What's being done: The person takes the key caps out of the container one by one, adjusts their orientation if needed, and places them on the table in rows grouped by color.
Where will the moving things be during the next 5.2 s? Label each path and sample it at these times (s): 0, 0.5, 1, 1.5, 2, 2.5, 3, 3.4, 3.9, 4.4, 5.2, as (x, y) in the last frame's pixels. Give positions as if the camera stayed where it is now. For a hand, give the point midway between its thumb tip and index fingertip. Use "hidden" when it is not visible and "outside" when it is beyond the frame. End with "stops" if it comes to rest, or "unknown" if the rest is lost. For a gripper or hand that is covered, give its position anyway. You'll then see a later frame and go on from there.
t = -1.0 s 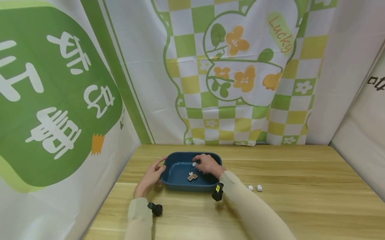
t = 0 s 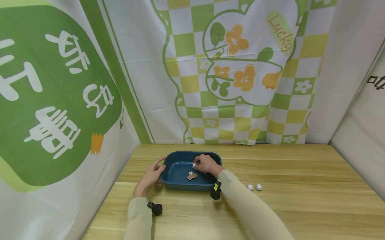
white keycap: (194, 165) (194, 164) (196, 162) (200, 161) (212, 159) (222, 158) (234, 163) (249, 169) (262, 175) (266, 183) (267, 187)
right hand: (188, 165) (189, 164) (190, 162) (194, 162) (205, 160) (214, 159) (226, 164) (241, 169) (253, 175) (258, 184) (259, 188)

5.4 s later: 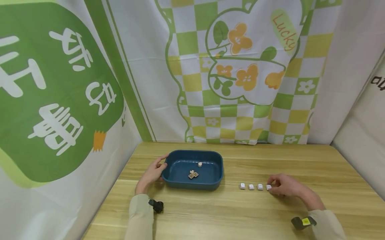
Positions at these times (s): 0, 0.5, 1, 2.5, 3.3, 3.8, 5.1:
right hand: (261, 187) (262, 182) (251, 176) (199, 165) (194, 162) (193, 162) (190, 164)

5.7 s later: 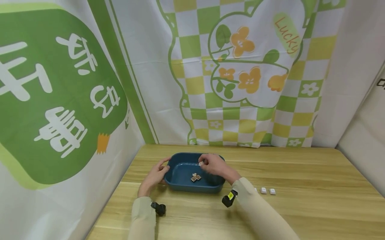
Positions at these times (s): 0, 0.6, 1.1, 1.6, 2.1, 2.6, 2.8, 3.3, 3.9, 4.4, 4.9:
beige keycap: (201, 163) (211, 161) (222, 167) (231, 172) (242, 179) (255, 184) (260, 186) (268, 192) (275, 199) stops
right hand: (194, 162) (204, 162) (214, 168) (223, 173) (234, 179) (246, 184) (251, 186) (260, 192) (265, 198) (266, 199) (265, 192)

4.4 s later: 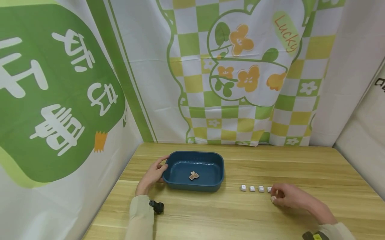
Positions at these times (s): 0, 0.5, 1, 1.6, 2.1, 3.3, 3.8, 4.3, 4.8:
right hand: (264, 198) (262, 191) (252, 183) (229, 179) (212, 174) (190, 173) stops

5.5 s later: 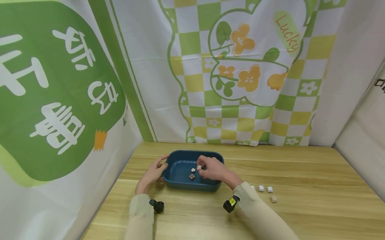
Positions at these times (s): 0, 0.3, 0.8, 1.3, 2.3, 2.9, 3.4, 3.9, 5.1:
beige keycap: (199, 167) (203, 166) (211, 168) (221, 172) (240, 179) (251, 183) (260, 190) (263, 195) (264, 198)
right hand: (193, 167) (197, 166) (204, 169) (214, 172) (232, 179) (244, 183) (252, 189) (254, 193) (256, 189)

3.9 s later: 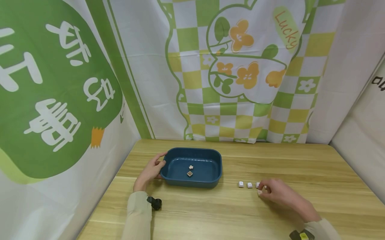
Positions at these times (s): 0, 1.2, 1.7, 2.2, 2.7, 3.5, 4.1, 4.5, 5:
right hand: (251, 191) (253, 187) (242, 176) (227, 171) (211, 169) (193, 169) (186, 171) (184, 171) (183, 173)

